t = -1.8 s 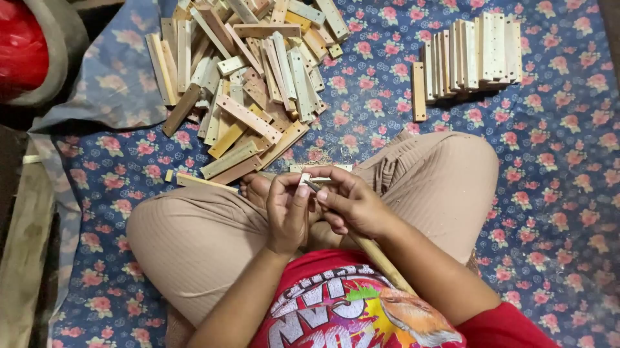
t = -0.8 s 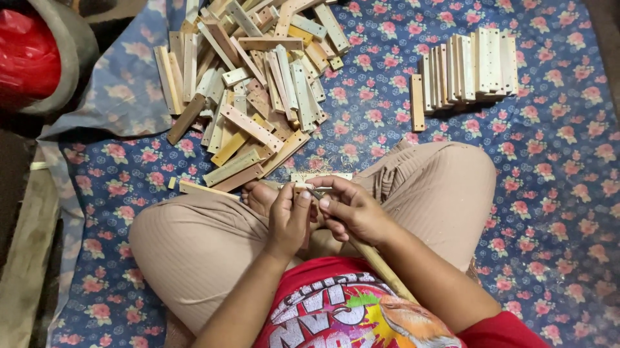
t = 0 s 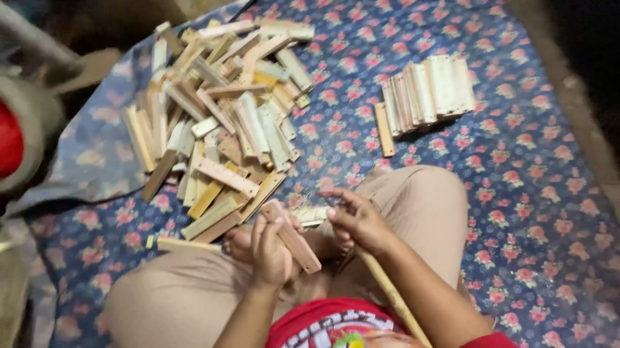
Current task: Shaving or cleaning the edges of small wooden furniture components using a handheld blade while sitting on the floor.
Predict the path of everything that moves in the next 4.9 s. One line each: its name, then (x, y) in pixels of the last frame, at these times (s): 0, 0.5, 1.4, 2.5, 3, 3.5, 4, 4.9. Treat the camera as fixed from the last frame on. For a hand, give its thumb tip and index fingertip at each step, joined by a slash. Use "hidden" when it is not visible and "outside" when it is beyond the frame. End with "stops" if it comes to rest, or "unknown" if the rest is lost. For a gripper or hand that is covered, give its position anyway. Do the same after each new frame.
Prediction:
knife with long wooden handle: (381, 278) (437, 202) (440, 165) (439, 188) (438, 220) (396, 249) (364, 282) (376, 266)
pinkish wooden slat with holes: (292, 237) (386, 139) (390, 119) (389, 97) stops
pale wooden slat with holes: (311, 215) (311, 215) hidden (336, 190) (303, 169) (296, 188) (284, 220) (290, 231)
left hand: (280, 223)/(281, 208) (387, 144)/(386, 139) (396, 130)/(377, 105) (322, 200)/(330, 190) (295, 188)/(292, 176) (294, 175)/(291, 165) (299, 228)/(298, 228) (312, 228)/(310, 214)
right hand: (330, 213)/(321, 194) (417, 145)/(427, 127) (426, 122)/(427, 113) (428, 125)/(428, 114) (427, 138)/(427, 127) (360, 167)/(348, 159) (306, 228)/(297, 201) (335, 202)/(325, 183)

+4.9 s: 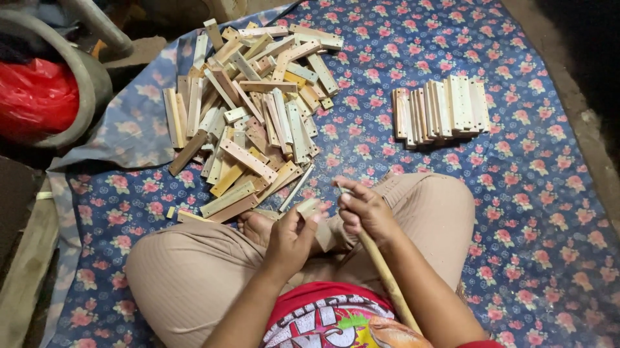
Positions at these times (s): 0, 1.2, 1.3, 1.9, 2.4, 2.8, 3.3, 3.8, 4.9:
knife with long wooden handle: (379, 263) (364, 275) (364, 274) (380, 270) (358, 281) (358, 281) (365, 279) (363, 281) (365, 284)
pale wooden slat with holes: (306, 210) (298, 235) (299, 237) (296, 240) (298, 240) (300, 241) (304, 243) (300, 242) (299, 245)
left hand: (323, 216)/(322, 204) (302, 214)/(310, 217) (305, 213)/(311, 213) (303, 221)/(301, 212) (313, 226)/(299, 212) (319, 227)/(300, 211) (322, 234)/(302, 216) (318, 233)/(300, 217) (309, 224)/(312, 226)
right hand: (346, 198)/(338, 180) (320, 222)/(310, 207) (320, 219)/(310, 206) (345, 206)/(336, 188) (315, 230)/(305, 201) (317, 230)/(307, 204) (323, 225)/(312, 202) (318, 231)/(308, 209) (323, 232)/(311, 215)

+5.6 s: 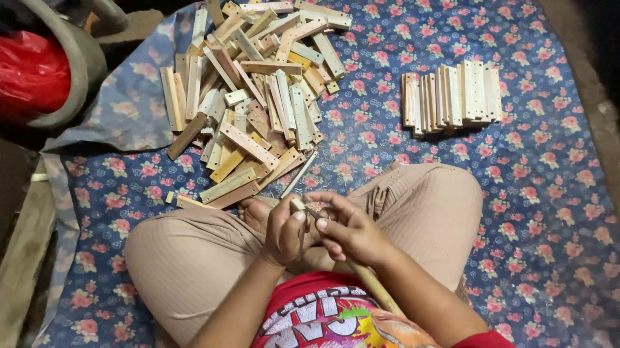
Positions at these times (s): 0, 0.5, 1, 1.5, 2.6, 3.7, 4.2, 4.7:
knife with long wooden handle: (366, 276) (367, 274) (373, 274) (366, 276) (391, 255) (385, 264) (388, 259) (372, 270)
pale wooden slat with holes: (299, 224) (294, 239) (301, 239) (303, 223) (316, 201) (321, 199) (319, 204) (303, 216)
left hand: (307, 210)/(313, 221) (280, 199)/(299, 204) (293, 205)/(309, 218) (293, 209)/(306, 215) (319, 199)/(323, 195) (325, 206)/(324, 206) (328, 210)/(328, 191) (309, 196)/(315, 203)
right hand: (320, 223)/(311, 194) (325, 219)/(315, 190) (326, 215)/(314, 202) (319, 223)/(307, 202) (351, 176)/(344, 160) (339, 189)/(330, 175) (349, 182)/(340, 167) (324, 208)/(315, 183)

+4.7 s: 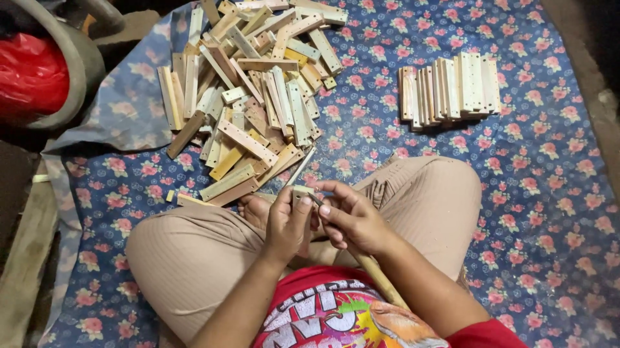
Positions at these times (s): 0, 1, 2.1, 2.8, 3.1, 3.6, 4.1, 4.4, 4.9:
knife with long wooden handle: (371, 268) (372, 258) (372, 269) (381, 258) (372, 261) (369, 263) (372, 263) (367, 269) (368, 270)
pale wooden slat with holes: (302, 215) (300, 226) (310, 212) (314, 221) (303, 227) (302, 224) (305, 221) (302, 222) (305, 236)
left hand: (308, 195)/(313, 202) (294, 196)/(298, 186) (309, 200)/(307, 185) (299, 197)/(308, 187) (290, 191)/(312, 194) (298, 190)/(312, 201) (292, 197)/(306, 205) (301, 198)/(313, 202) (291, 185)/(301, 203)
right hand: (323, 207)/(314, 182) (333, 195)/(327, 173) (321, 209)/(315, 179) (340, 190)/(328, 175) (330, 201)/(318, 182) (323, 207)/(311, 188) (329, 203)/(316, 189) (341, 191)/(330, 174) (319, 215)/(309, 190)

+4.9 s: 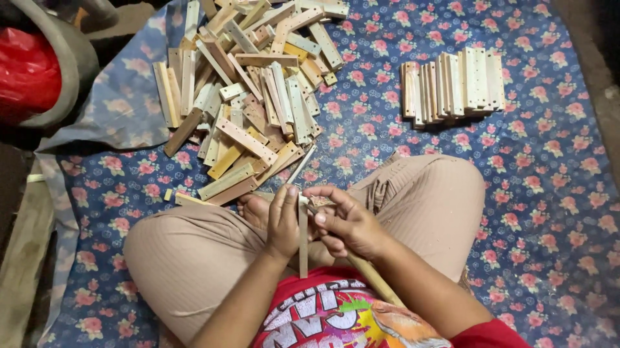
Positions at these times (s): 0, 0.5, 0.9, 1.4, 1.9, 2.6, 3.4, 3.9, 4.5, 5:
knife with long wooden handle: (366, 271) (385, 259) (398, 249) (439, 176) (439, 165) (406, 208) (375, 250) (392, 242) (375, 251) (391, 246)
pale wooden slat with holes: (303, 236) (305, 248) (339, 214) (415, 101) (429, 84) (424, 90) stops
pale greenish wooden slat: (301, 165) (301, 165) (301, 165) (301, 165) (301, 165) (320, 147) (312, 188) (320, 195) (308, 199) (312, 210)
left hand: (290, 184)/(300, 202) (306, 198)/(320, 203) (329, 212)/(331, 198) (409, 105)/(397, 104) (421, 97)/(408, 88) (328, 153)/(319, 134) (313, 198)/(310, 178) (334, 197)/(330, 193) (313, 190)/(318, 200) (319, 191)/(322, 205)
right hand: (318, 215)/(308, 190) (344, 188)/(337, 171) (352, 187)/(353, 162) (428, 110)/(437, 100) (440, 105)/(433, 104) (370, 139)/(361, 138) (324, 200)/(316, 173) (352, 176)/(344, 162) (329, 200)/(317, 177) (349, 181)/(336, 166)

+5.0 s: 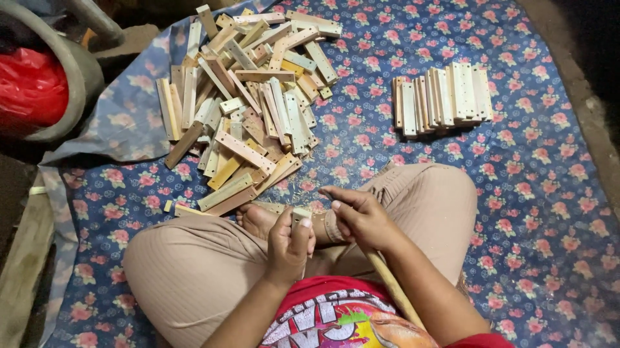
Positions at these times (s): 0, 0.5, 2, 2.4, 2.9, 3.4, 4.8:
knife with long wooden handle: (382, 270) (371, 271) (375, 267) (367, 278) (384, 271) (369, 281) (373, 281)
pale greenish wooden slat: (301, 232) (302, 242) (306, 238) (301, 233) (304, 244) (302, 238) (311, 214)
left hand: (307, 215)/(310, 229) (295, 211)/(298, 204) (307, 220)/(310, 211) (304, 213)/(309, 215) (307, 226)/(311, 231) (302, 215)/(307, 224) (311, 218)/(313, 193)
right hand: (338, 203)/(324, 189) (331, 212)/(320, 192) (337, 207)/(326, 189) (322, 223)/(310, 203) (343, 204)/(332, 190) (321, 225)/(306, 205) (322, 219)/(316, 191)

